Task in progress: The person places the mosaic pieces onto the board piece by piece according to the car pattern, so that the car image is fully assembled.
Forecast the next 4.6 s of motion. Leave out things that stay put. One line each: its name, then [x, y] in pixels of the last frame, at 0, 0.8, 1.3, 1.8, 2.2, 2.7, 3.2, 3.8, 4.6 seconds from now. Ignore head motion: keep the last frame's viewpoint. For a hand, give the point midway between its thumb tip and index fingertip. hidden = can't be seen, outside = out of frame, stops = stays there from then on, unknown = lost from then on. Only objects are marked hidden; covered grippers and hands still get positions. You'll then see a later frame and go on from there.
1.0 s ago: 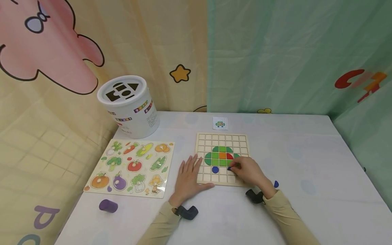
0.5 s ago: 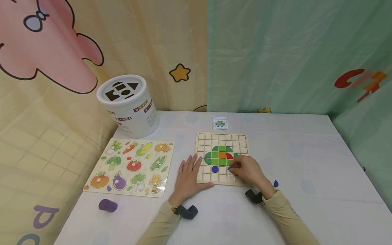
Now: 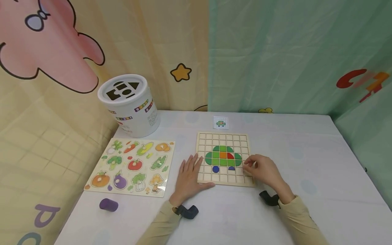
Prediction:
blue semicircle mosaic piece: [277, 184] [277, 185] [274, 183] [272, 183] [271, 183] [261, 176] [240, 168] [231, 170] hidden
right hand: [244, 168] [272, 187] [274, 187] [272, 186] [272, 187] [260, 179] [240, 171] [232, 171] unknown

